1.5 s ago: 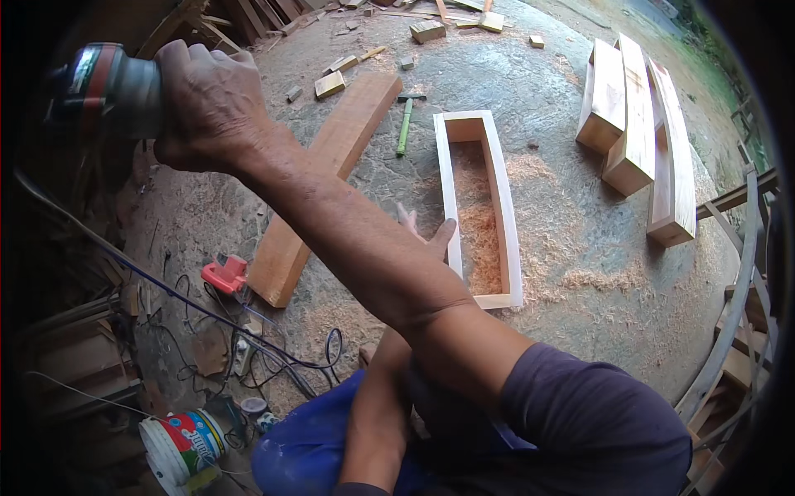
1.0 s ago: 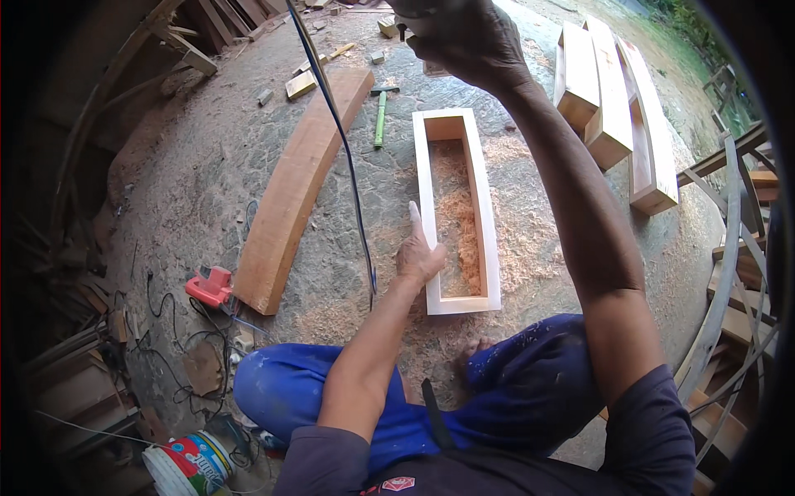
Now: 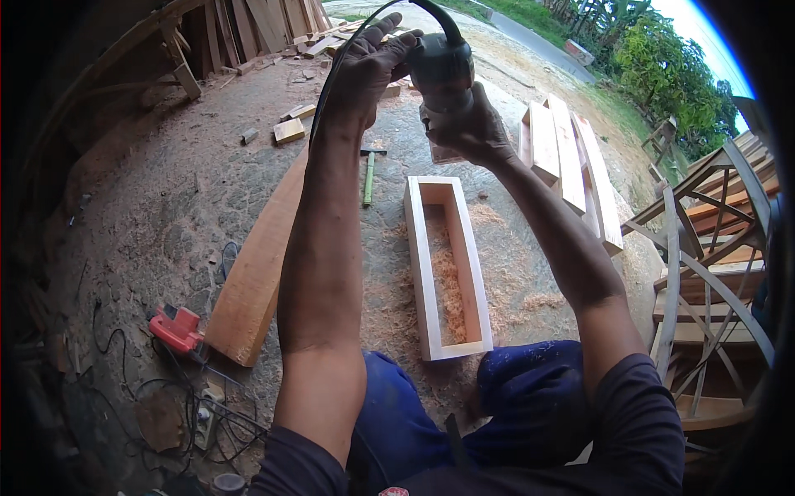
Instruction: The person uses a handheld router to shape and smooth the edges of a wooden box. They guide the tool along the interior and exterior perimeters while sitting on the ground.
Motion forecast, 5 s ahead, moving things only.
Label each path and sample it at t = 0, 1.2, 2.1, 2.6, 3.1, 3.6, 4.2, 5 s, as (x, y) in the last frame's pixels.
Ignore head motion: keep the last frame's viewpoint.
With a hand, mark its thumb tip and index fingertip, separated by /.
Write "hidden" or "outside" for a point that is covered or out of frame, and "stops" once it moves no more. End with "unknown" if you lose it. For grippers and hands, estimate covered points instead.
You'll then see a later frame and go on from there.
corded handheld wood router: (443, 82) (466, 147) (451, 174) (459, 173) (448, 169) (422, 167) (421, 181) (421, 194)
left hand: (407, 36)/(398, 20) (415, 214)/(401, 170) (436, 211)/(431, 197) (441, 210)/(430, 193) (434, 208)/(434, 190) (413, 212)/(417, 187) (419, 224)/(424, 195) (429, 263)/(410, 241)
right hand: (425, 135)/(446, 96) (445, 175)/(457, 148) (432, 200)/(446, 169) (438, 198)/(448, 169) (431, 194)/(442, 166) (412, 189)/(423, 162) (411, 208)/(416, 177) (409, 221)/(417, 189)

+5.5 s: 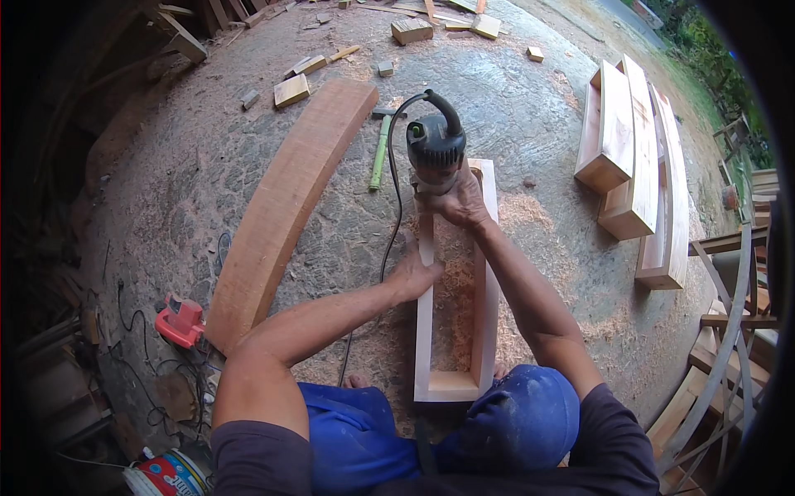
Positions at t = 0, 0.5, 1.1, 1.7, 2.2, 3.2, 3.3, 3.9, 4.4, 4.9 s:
corded handheld wood router: (436, 156) (435, 138) (434, 131) (436, 134) (459, 131) (507, 139) (504, 138) (487, 120) (469, 123) (476, 147)
pale rectangular wooden box frame: (457, 280) (458, 278) (457, 279) (458, 277) (459, 277) (464, 278) (462, 278) (475, 232) stops
left hand: (441, 264)/(416, 236) (442, 265)/(409, 233) (440, 264)/(414, 233) (440, 264)/(404, 230) (439, 262)/(412, 236) (442, 261)/(415, 226) (443, 261)/(416, 225) (465, 215)/(424, 187) (449, 181)/(452, 141) (457, 205)/(468, 165)
right hand: (417, 198)/(434, 155) (417, 180)/(434, 139) (419, 171)/(434, 131) (419, 170)/(441, 131) (432, 167)/(459, 135) (467, 164)/(496, 140) (469, 164)/(497, 140) (455, 146)/(484, 120) (442, 159)/(466, 124) (444, 183)/(469, 146)

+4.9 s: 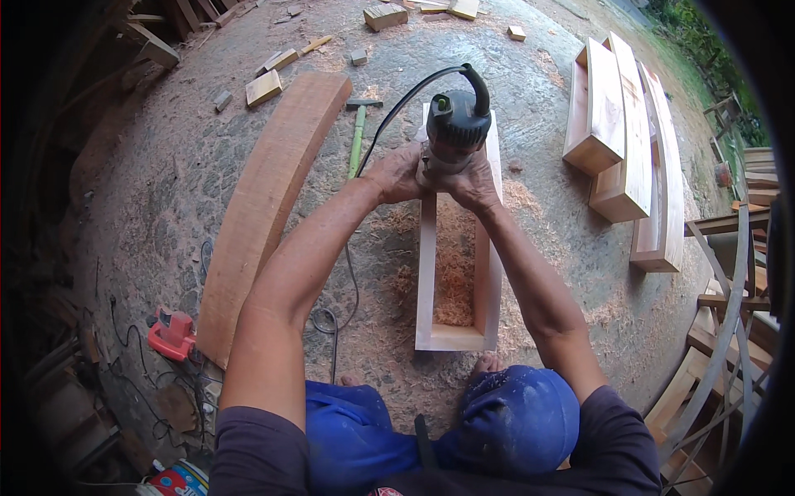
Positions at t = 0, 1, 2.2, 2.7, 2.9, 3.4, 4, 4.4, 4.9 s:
corded handheld wood router: (455, 134) (438, 316) (442, 249) (444, 206) (442, 191) (441, 156) (446, 118) (442, 86) (432, 208)
left hand: (438, 197)/(448, 153) (419, 338)/(432, 302) (426, 286)/(436, 247) (427, 253)/(435, 219) (425, 242)/(433, 208) (428, 214)/(437, 179) (429, 180)/(438, 144) (435, 148)/(435, 111) (422, 260)/(434, 222)
right hand: (422, 174)/(447, 133) (415, 336)/(426, 294) (407, 276)/(437, 214) (414, 241)/(428, 196) (410, 232)/(436, 181) (411, 201)/(436, 158) (416, 161)/(440, 119) (414, 129)/(436, 86) (402, 245)/(430, 198)

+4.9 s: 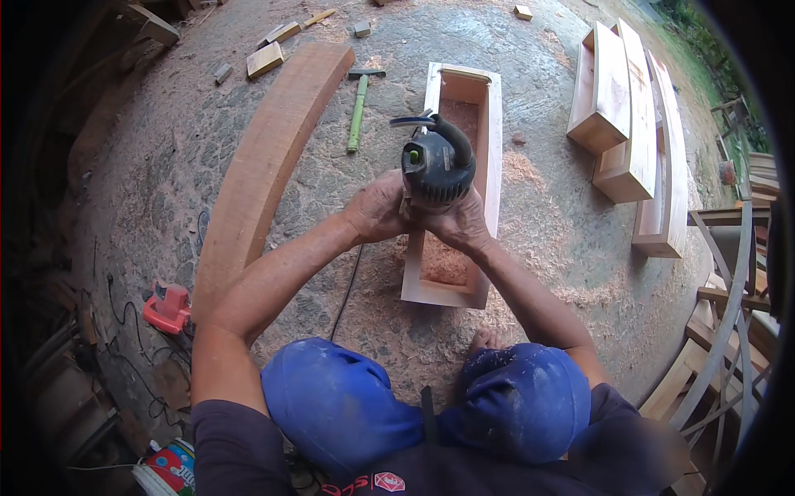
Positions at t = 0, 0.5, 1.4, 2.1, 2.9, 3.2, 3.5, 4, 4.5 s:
corded handheld wood router: (436, 175) (429, 264) (435, 272) (448, 149) (560, 236) (600, 266) (614, 278) (625, 265) (578, 193)
pale rectangular wooden box frame: (456, 182) (456, 182) (456, 182) (456, 182) (456, 182) (456, 182) (460, 175) (488, 191) (456, 195)
left hand: (425, 227)/(437, 189) (415, 298)/(424, 262) (410, 308)/(391, 253) (397, 314)/(389, 256) (425, 133)/(415, 100) (503, 168)/(459, 124) (494, 158)/(453, 120) (448, 148)/(455, 146) (429, 199)/(388, 155)
right hand: (405, 211)/(434, 165) (398, 296)/(414, 241) (403, 290)/(417, 247) (411, 191)/(439, 143) (548, 211)/(595, 201) (582, 224)/(631, 221) (592, 233)/(637, 234) (600, 231)/(640, 234) (547, 174)/(582, 157)

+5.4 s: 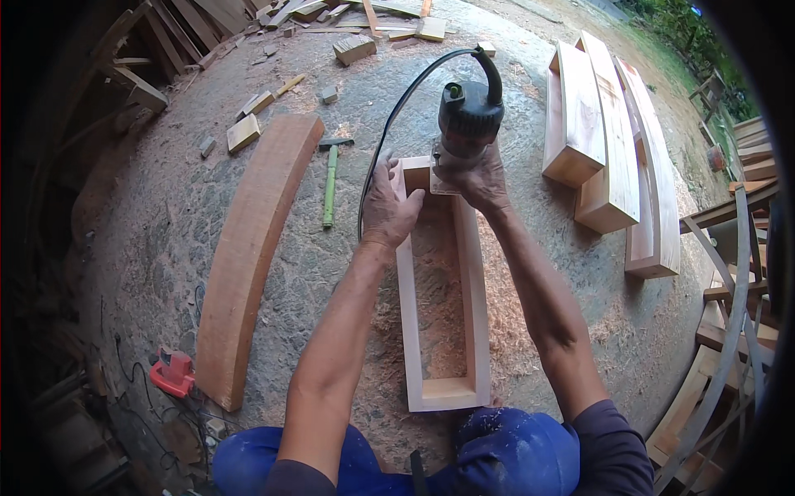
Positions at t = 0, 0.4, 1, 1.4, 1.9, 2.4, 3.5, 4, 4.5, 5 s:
corded handheld wood router: (467, 128) (446, 139) (463, 131) (438, 128) (412, 130) (416, 164) (423, 172) (418, 144) (416, 133) (416, 124)
left hand: (422, 185)/(394, 154) (437, 203)/(434, 157) (443, 187)/(439, 155) (426, 184)/(427, 154) (407, 194)/(407, 156) (415, 228)/(411, 186) (420, 276)/(403, 238) (426, 275)/(392, 239) stops
right hand: (434, 165)/(461, 130) (422, 181)/(446, 140) (434, 171)/(457, 126) (413, 168)/(432, 125) (392, 173)/(411, 131) (392, 208)/(413, 165) (394, 219)/(416, 172) (393, 190)/(412, 148) (390, 179)/(410, 138) (391, 165)/(411, 129)

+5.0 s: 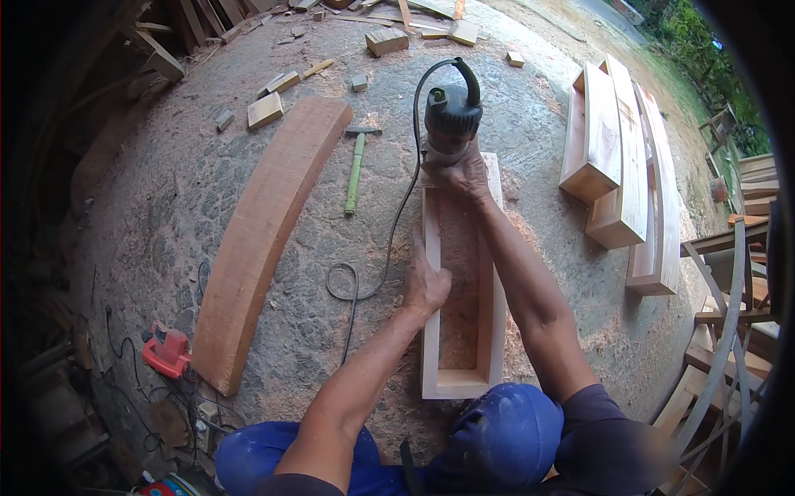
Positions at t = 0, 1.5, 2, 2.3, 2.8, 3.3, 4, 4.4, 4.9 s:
corded handheld wood router: (452, 123) (477, 119) (505, 123) (509, 125) (512, 124) (485, 132) (470, 153) (473, 193) (472, 285)
pale rectangular wooden box frame: (463, 277) (468, 276) (471, 278) (469, 278) (477, 277) (485, 246) stops
left hand: (442, 271)/(411, 229) (447, 270)/(417, 234) (450, 269)/(420, 234) (447, 269)/(417, 233) (454, 266)/(430, 232) (456, 205)/(421, 162) (460, 214)/(461, 171) (469, 255)/(474, 210) (457, 321)/(465, 284)
right hand: (423, 159)/(446, 127) (444, 154)/(474, 132) (467, 153)/(496, 134) (472, 154)/(504, 136) (473, 147)/(499, 131) (456, 166)/(482, 132) (442, 194)/(459, 154) (445, 236)/(463, 189) (444, 317)/(469, 263)

